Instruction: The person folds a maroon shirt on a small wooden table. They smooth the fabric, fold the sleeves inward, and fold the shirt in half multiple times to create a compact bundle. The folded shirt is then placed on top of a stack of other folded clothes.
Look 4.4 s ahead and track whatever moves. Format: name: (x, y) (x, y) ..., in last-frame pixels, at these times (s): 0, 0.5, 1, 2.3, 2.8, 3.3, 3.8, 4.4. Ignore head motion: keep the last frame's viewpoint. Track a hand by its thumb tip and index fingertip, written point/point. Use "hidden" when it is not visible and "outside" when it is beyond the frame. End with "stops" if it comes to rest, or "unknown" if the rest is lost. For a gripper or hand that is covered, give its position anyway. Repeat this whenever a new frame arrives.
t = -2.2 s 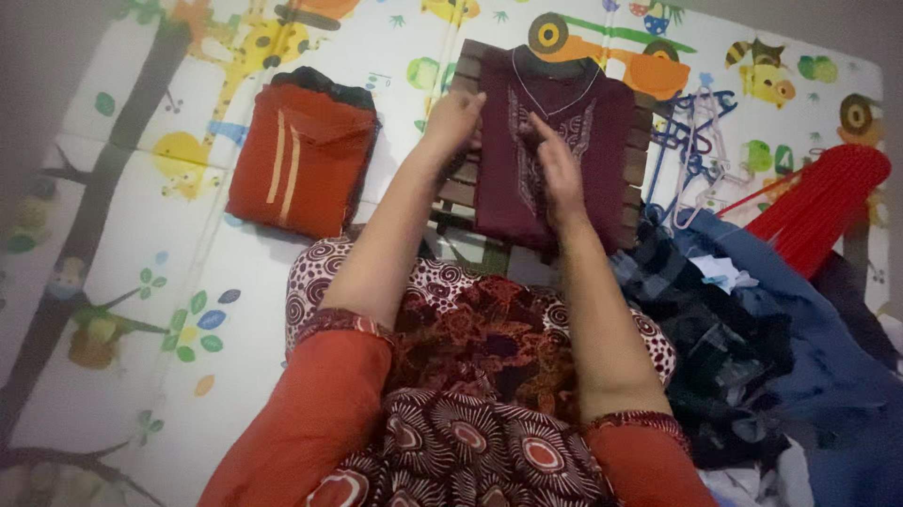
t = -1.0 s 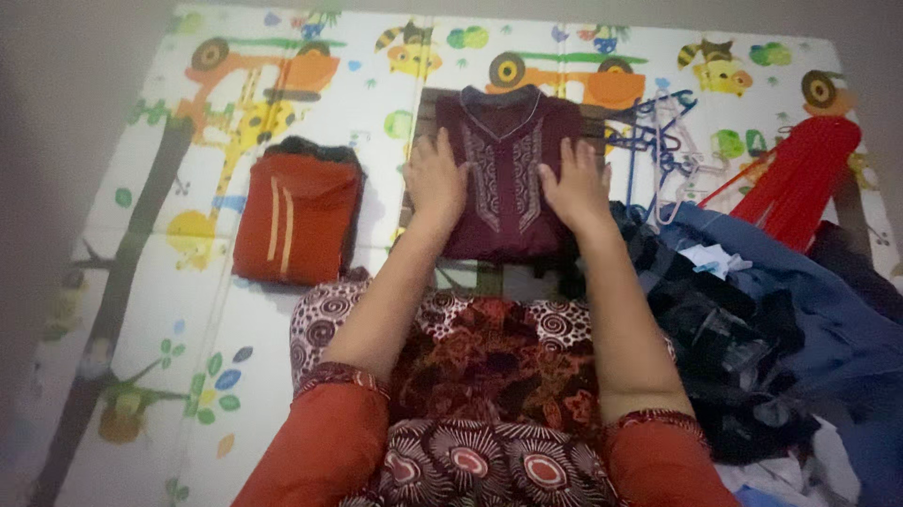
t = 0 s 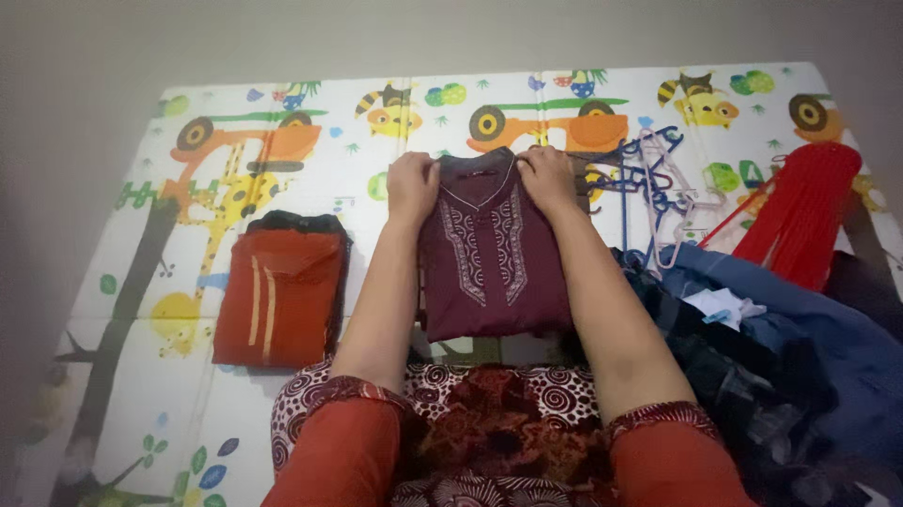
maroon embroidered shirt: (490, 246) (494, 243) (499, 236) (490, 218) (494, 210) (500, 221) (491, 226) (491, 226)
left hand: (436, 163)/(431, 161) (439, 153)/(428, 148) (443, 154)/(426, 148) (440, 269)/(423, 262) (446, 270)/(436, 266) (451, 288)/(435, 277) (433, 261)/(412, 243) (480, 184)/(454, 159)
right hand: (521, 163)/(521, 156) (533, 157)/(527, 136) (546, 146)/(538, 139) (512, 288)/(525, 243) (448, 241)/(446, 208) (439, 230)/(438, 197) (528, 197)/(548, 168) (498, 178)/(520, 150)

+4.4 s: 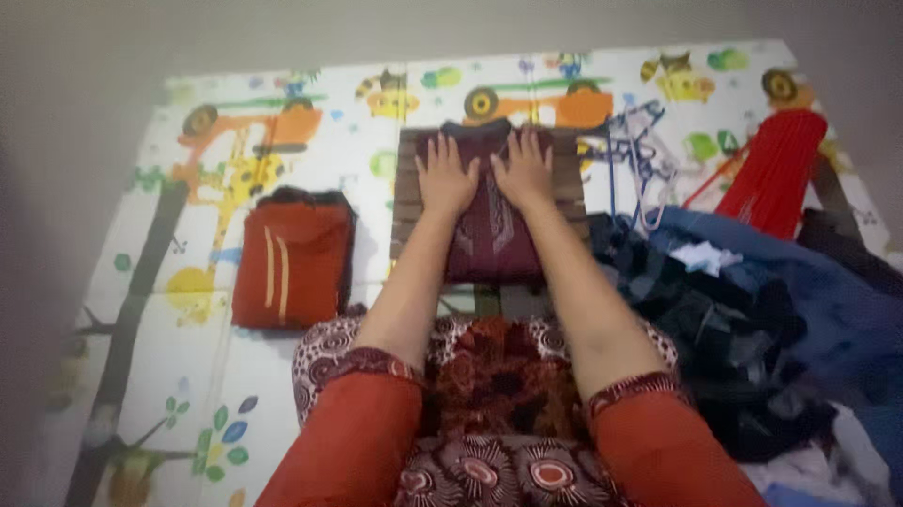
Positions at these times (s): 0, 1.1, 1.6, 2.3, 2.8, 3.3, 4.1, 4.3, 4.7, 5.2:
left hand: (475, 165)/(447, 140) (480, 236)/(455, 200) (479, 247)/(455, 206) stops
right hand: (493, 158)/(515, 130) (505, 230)/(521, 197) (505, 239)/(524, 205) stops

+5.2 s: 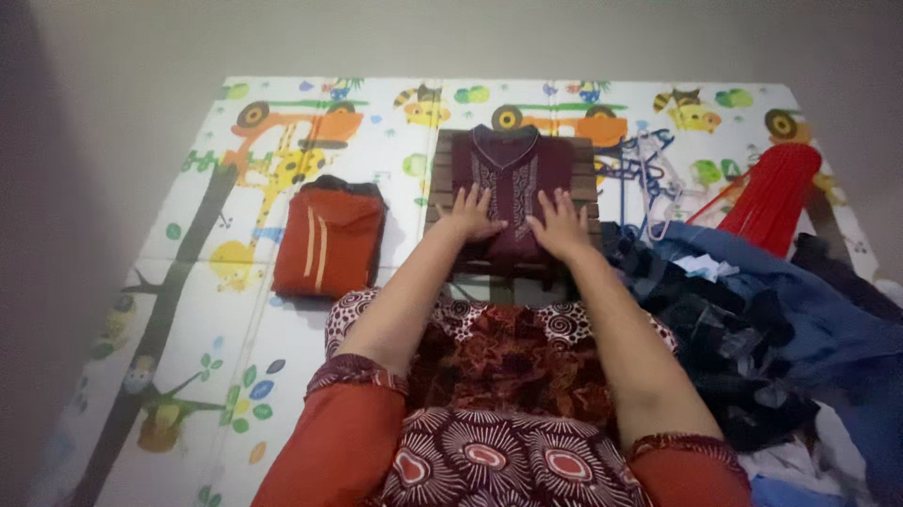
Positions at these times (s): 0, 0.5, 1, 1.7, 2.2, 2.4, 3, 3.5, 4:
maroon embroidered shirt: (511, 194) (511, 194) (505, 191) (514, 185) (430, 169) (373, 178) (345, 219) (338, 216) (340, 226)
left hand: (506, 224)/(487, 189) (495, 180)/(477, 152) (465, 190)/(433, 176) (481, 180)/(457, 179) (385, 161)/(366, 146) (326, 171)/(311, 153) (300, 220)/(292, 221) (303, 213)/(286, 202) (337, 226)/(312, 209)
right hand: (527, 221)/(543, 193) (508, 184)/(528, 154) (551, 180)/(571, 173) (542, 178)/(557, 184) (478, 171)/(493, 154) (423, 177)/(439, 158) (388, 226)/(414, 196) (381, 220)/(383, 200) (332, 231)/(336, 206)

